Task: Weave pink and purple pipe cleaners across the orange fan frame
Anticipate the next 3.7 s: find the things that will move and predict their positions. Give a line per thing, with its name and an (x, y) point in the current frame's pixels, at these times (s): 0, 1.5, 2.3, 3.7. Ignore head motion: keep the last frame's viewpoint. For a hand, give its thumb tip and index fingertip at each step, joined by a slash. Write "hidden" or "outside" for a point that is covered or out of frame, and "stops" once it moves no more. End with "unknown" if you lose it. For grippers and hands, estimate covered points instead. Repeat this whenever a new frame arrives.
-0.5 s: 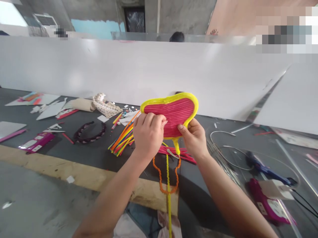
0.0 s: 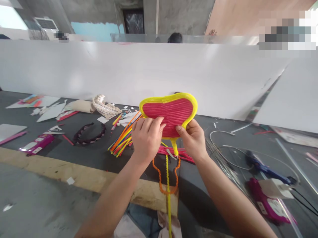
yellow-rimmed pink pipe cleaner fan: (169, 116) (160, 133) hidden (190, 102)
orange fan frame with yellow handle and pink strands: (167, 167) (167, 167) (167, 164) (169, 173)
left hand: (163, 123)/(162, 118) (145, 134)/(153, 133) (163, 150)/(166, 147) (169, 152)/(170, 153)
right hand: (176, 126)/(178, 123) (172, 143)/(166, 149) unknown

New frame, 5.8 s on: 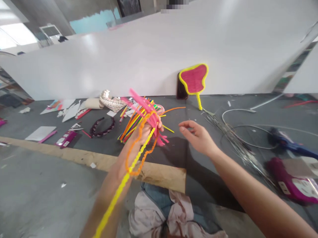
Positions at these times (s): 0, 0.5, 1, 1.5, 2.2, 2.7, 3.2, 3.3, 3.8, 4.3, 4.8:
right hand: (180, 127)/(179, 126) (194, 132)/(189, 132) (185, 145)/(181, 141) (187, 143)/(183, 139) (180, 142)/(179, 142) (180, 142)/(176, 144) (181, 141)/(175, 140) (182, 142)/(175, 141) (181, 139)/(178, 138) (184, 142)/(180, 141) (206, 115)/(201, 108)

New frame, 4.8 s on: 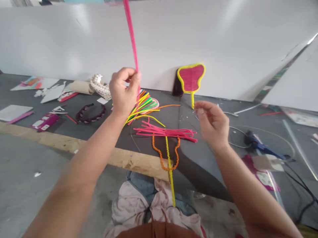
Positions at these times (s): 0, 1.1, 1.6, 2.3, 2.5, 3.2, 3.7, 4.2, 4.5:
orange fan frame with yellow handle and pink strands: (167, 145) (166, 142) (165, 140) (164, 140) (163, 144) (157, 139) (160, 137) (161, 134) (161, 137)
single pink pipe cleaner: (133, 43) (182, 137) (175, 137) (172, 135) (170, 137) (162, 135) (162, 132) stops
left hand: (139, 75)/(139, 81) (162, 137)/(160, 137) (155, 131)/(155, 134) (152, 131)/(151, 132) (152, 135)/(151, 133) (154, 133)/(153, 135) (145, 126)/(145, 130) (144, 127)/(143, 130) (147, 130)/(145, 130)
right hand: (199, 111)/(195, 104) (180, 137)/(180, 139) (175, 137)/(173, 138) (167, 134)/(168, 135) (159, 134)/(161, 136) (162, 129)/(161, 131) (159, 148)/(159, 145) (187, 124)/(183, 125) (168, 133)/(168, 133)

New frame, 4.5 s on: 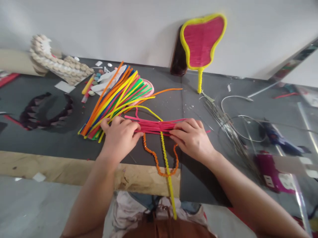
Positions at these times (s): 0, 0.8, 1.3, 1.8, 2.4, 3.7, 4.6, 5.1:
left hand: (141, 131)/(137, 132) (140, 128)/(138, 132) (149, 126)/(146, 128) (150, 128)/(146, 106) (155, 130)/(160, 123) (154, 131)/(161, 131) (157, 129)/(161, 127) (156, 129)/(158, 130)
right hand: (172, 135)/(171, 134) (168, 130)/(168, 131) (168, 129)/(167, 130) (167, 128)/(167, 129) (167, 128)/(167, 129) (193, 120)/(187, 120) (186, 128)/(185, 127) (180, 125)/(178, 127)

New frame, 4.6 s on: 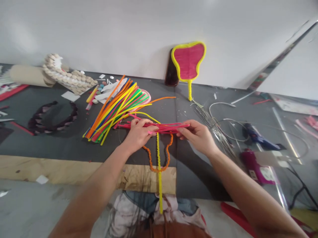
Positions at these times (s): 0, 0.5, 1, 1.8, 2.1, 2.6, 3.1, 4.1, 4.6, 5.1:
right hand: (179, 129)/(179, 129) (175, 128)/(173, 129) (196, 133)/(193, 126) (173, 129)/(172, 125) (174, 134)/(169, 133) (167, 132)/(161, 132) (165, 130)/(162, 130) (162, 130)/(163, 132) stops

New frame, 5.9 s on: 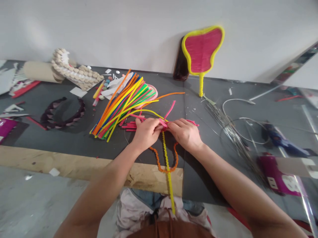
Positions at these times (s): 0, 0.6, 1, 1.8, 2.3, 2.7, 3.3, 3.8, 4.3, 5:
single pink pipe cleaner: (165, 122) (165, 122) (164, 123) (166, 127) (166, 128) (167, 130) (168, 131) (169, 130) (168, 125) (166, 124)
left hand: (161, 126)/(164, 124) (162, 124)/(161, 127) (160, 123)/(157, 127) (153, 123)/(152, 126) (154, 124)/(152, 127) (151, 124)/(150, 129) (153, 129)/(160, 118) (165, 142)/(167, 132) (166, 145)/(167, 132) (162, 141)/(165, 131)
right hand: (169, 127)/(168, 129) (168, 123)/(164, 122) (166, 119)/(167, 122) (177, 125)/(175, 127) (166, 130)/(164, 130) (172, 129)/(167, 132) (172, 131)/(166, 133) (175, 130)/(169, 133) (197, 117)/(194, 118) (172, 138)/(167, 131)

